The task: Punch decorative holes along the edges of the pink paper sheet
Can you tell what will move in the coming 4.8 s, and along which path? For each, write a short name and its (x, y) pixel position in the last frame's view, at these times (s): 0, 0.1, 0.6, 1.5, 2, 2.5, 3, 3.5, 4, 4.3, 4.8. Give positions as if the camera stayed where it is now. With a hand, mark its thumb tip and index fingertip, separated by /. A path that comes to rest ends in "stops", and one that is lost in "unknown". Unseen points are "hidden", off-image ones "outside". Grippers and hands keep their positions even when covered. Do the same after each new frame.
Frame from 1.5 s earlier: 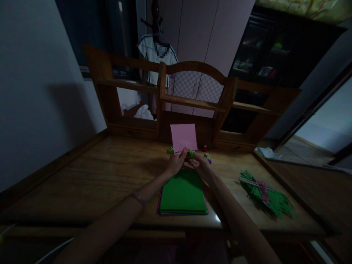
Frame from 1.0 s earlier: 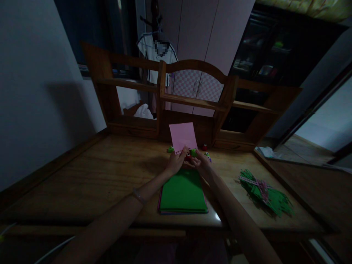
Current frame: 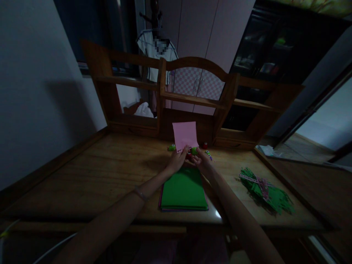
left hand: (187, 147)/(191, 149) (187, 147)/(191, 148) (188, 147)/(192, 150) (186, 146)/(190, 150) (188, 147)/(190, 156) (189, 148)/(190, 151) (187, 147)/(188, 147) (187, 147)/(188, 147) (189, 148)/(189, 147) (189, 149)/(190, 149) (190, 150)/(191, 150)

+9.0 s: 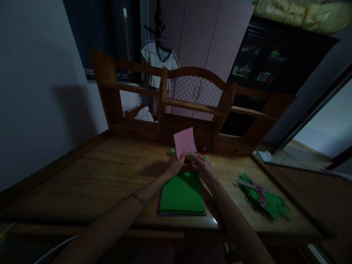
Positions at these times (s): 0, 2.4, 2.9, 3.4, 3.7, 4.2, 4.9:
pink paper sheet: (185, 142) (181, 141) (175, 139) stops
small green craft punch: hidden (196, 154) (192, 156) (190, 158) stops

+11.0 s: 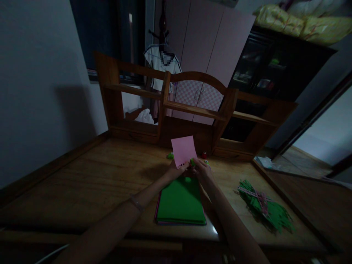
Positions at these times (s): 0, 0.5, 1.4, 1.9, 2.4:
right hand: (195, 160)/(192, 162) (195, 160)/(193, 163) (194, 159)/(191, 161) (197, 158)/(195, 157) (200, 156)/(198, 157)

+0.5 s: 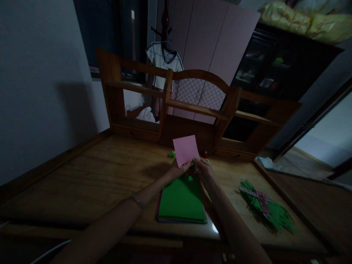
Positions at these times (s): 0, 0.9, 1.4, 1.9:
left hand: (192, 163)/(192, 158) (188, 156)/(190, 156) stops
right hand: (196, 159)/(194, 162) (195, 158)/(193, 160) (198, 157)/(196, 156) (201, 155)/(199, 156)

